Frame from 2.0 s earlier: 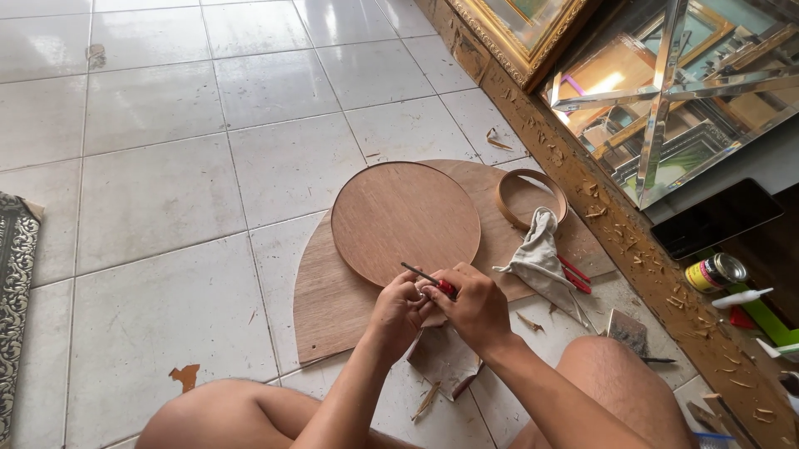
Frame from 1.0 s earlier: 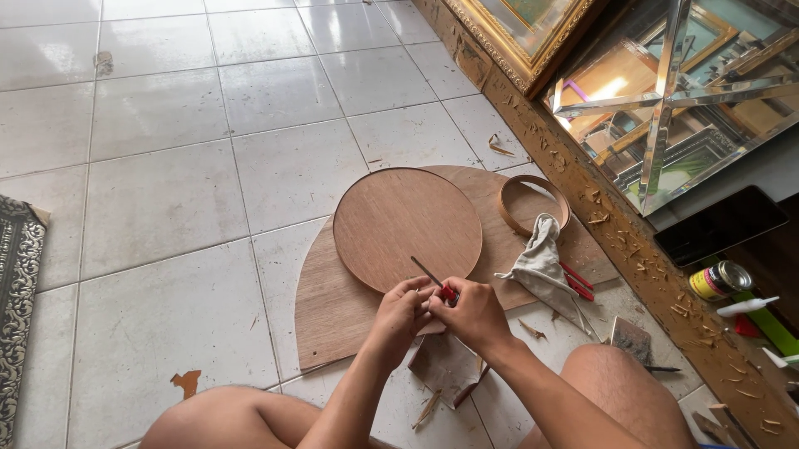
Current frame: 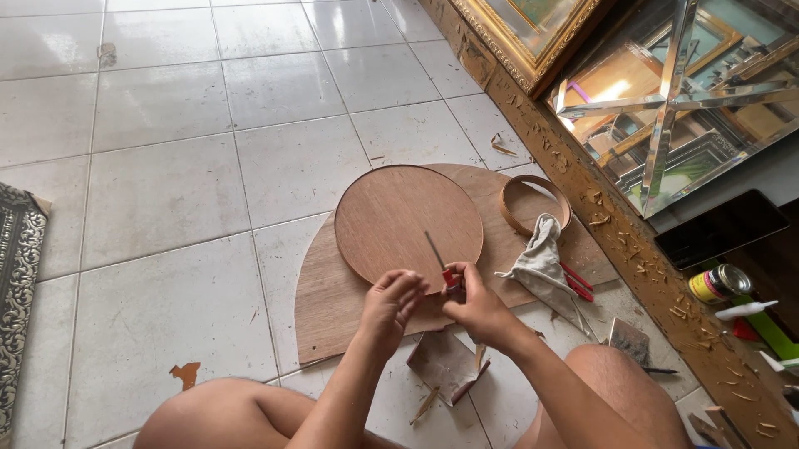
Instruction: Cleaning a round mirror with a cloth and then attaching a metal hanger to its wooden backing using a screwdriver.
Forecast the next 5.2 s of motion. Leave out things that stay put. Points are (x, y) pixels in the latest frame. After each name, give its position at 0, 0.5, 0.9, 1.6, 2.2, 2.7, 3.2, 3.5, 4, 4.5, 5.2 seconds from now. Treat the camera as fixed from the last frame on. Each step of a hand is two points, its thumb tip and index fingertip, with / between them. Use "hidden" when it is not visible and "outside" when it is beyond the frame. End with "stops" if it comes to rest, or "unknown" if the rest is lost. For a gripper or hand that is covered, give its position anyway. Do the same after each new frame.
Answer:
screwdriver with red and clear handle: (447, 276) (431, 287) (440, 291) (460, 274) (445, 267) (442, 266) (431, 255) (430, 255) (433, 258) (433, 262) (433, 254)
left hand: (413, 274)/(409, 272) (377, 255)/(383, 251) (386, 258)/(391, 260) (435, 295)/(429, 275) (432, 296)/(425, 274) (433, 295)/(426, 276) (446, 316)/(436, 305) (432, 320)/(408, 279) (434, 322)/(411, 279) (432, 322)/(411, 278) (441, 325)/(416, 282)
right hand: (445, 305)/(444, 274) (439, 305)/(431, 284) (452, 313)/(445, 285) (482, 283)/(471, 271) (462, 270)/(454, 264) (457, 265)/(449, 264) (433, 241)/(444, 240) (448, 256)/(437, 245) (434, 248)/(457, 243) (428, 248)/(451, 244) (443, 244)/(430, 244)

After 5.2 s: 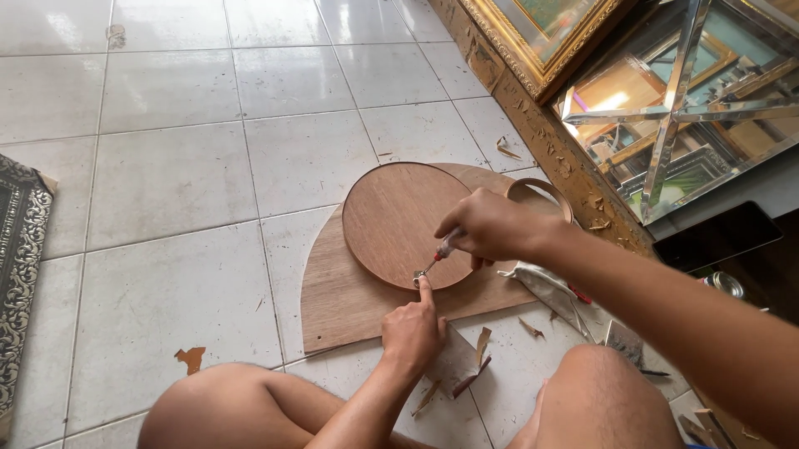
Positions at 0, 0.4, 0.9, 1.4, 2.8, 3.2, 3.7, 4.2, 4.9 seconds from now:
screwdriver with red and clear handle: (442, 252) (443, 254) (442, 252) (441, 251) (515, 230) (513, 228) (466, 241) (461, 246) (449, 247)
left hand: (443, 323)/(420, 280) (442, 322)/(420, 280) (441, 322)/(419, 280) (440, 324)/(418, 281) (409, 256)/(404, 276) (419, 265)/(412, 286) (415, 267)/(406, 287) (418, 269)/(408, 289) (423, 272)/(413, 291)
right hand: (453, 242)/(439, 242) (458, 244)/(442, 248) (450, 241)/(447, 249) (443, 233)/(455, 252) (479, 259)/(493, 252) (480, 259)/(490, 250) (495, 254)/(486, 235) (489, 246)/(468, 235) (450, 230)/(468, 241)

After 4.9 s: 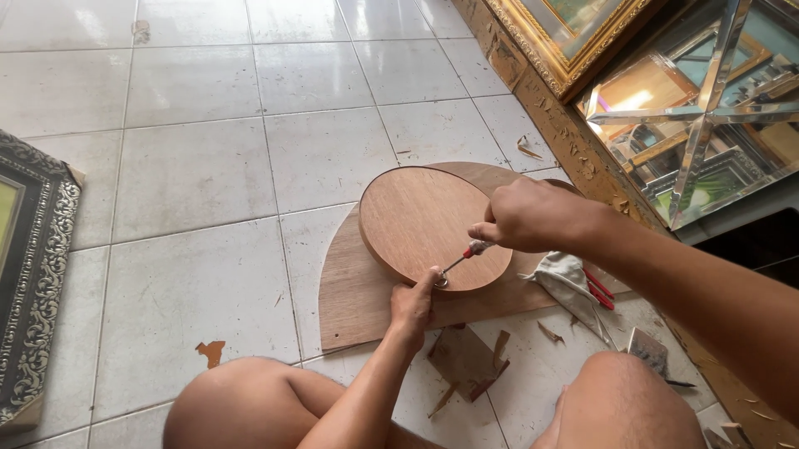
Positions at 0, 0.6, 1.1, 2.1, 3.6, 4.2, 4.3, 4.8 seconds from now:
right hand: (476, 231)/(494, 242) (474, 234)/(477, 221) (480, 232)/(481, 220) (496, 232)/(463, 219) (483, 224)/(469, 222) (484, 230)/(477, 213) (496, 233)/(462, 227) (486, 225)/(466, 225)

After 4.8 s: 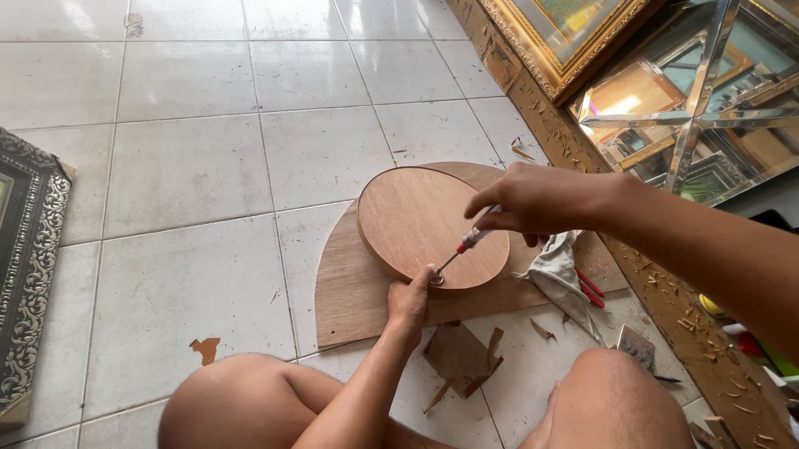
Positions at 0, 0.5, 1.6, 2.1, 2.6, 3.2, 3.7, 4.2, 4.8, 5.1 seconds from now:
screwdriver with red and clear handle: (469, 241) (468, 244) (468, 239) (467, 247) (464, 248) (465, 250) (528, 225) (530, 261) stops
left hand: (437, 270)/(428, 289) (439, 271)/(425, 288) (441, 269)/(426, 287) (445, 271)/(426, 286) (442, 273)/(425, 288) (446, 272)/(428, 288) (437, 271)/(421, 292) (442, 288)/(431, 305) (462, 292)/(439, 262) (459, 300)/(441, 270)
right hand: (486, 223)/(466, 223) (477, 220)/(479, 231) (483, 231)/(471, 225) (473, 238)/(466, 237) (470, 244)/(471, 248) (472, 236)/(472, 244) (512, 249)/(513, 244) (503, 276)/(505, 267) (501, 286)/(498, 274) (505, 287)/(503, 272)

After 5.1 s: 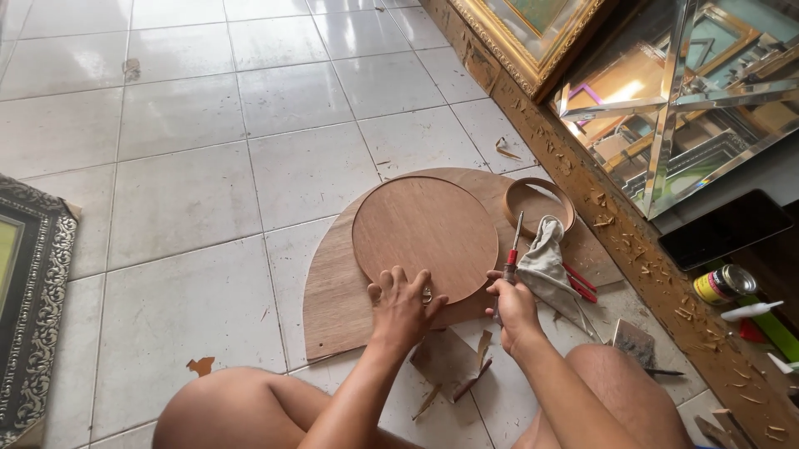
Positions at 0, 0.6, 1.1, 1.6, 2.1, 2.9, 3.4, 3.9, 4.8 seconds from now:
screwdriver with red and clear handle: (511, 263) (514, 264) (517, 261) (476, 263) (457, 262) (448, 266) (445, 272) (448, 272) (449, 279)
left hand: (444, 306)/(425, 278) (445, 283)/(424, 263) (446, 305)/(424, 274) (420, 305)/(410, 294) (423, 295)/(427, 291) (422, 299)/(427, 293) (423, 296)/(426, 290) (432, 302)/(419, 289) (426, 298)/(425, 287)
right hand: (488, 290)/(487, 275) (490, 290)/(489, 276) (494, 288)/(492, 272) (483, 289)/(485, 263) (462, 264)/(471, 235) (452, 262)/(461, 237) (449, 276)/(442, 272) (459, 263)/(461, 261) (452, 270)/(482, 275)

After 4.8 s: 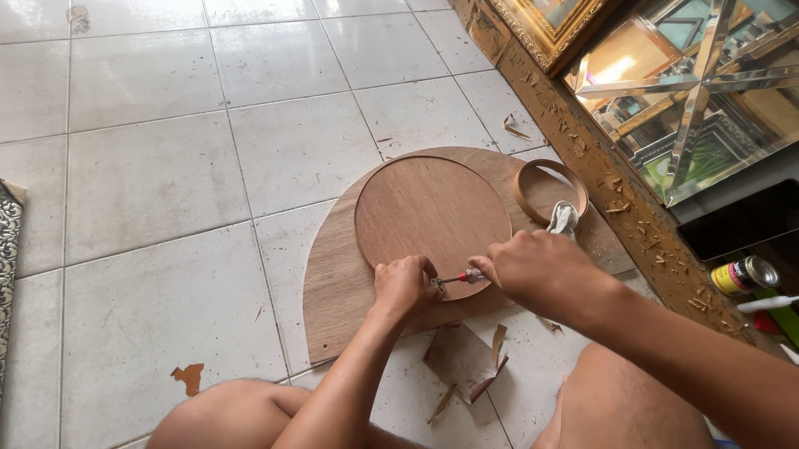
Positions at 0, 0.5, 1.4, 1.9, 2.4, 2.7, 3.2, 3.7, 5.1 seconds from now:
right hand: (477, 267)/(505, 272) (473, 276)/(495, 273) (470, 278)/(481, 268) (473, 279)/(481, 262) (470, 275)/(479, 259) (484, 283)/(465, 257) (474, 286)/(471, 253) (474, 274)/(474, 244) (477, 275)/(472, 265)

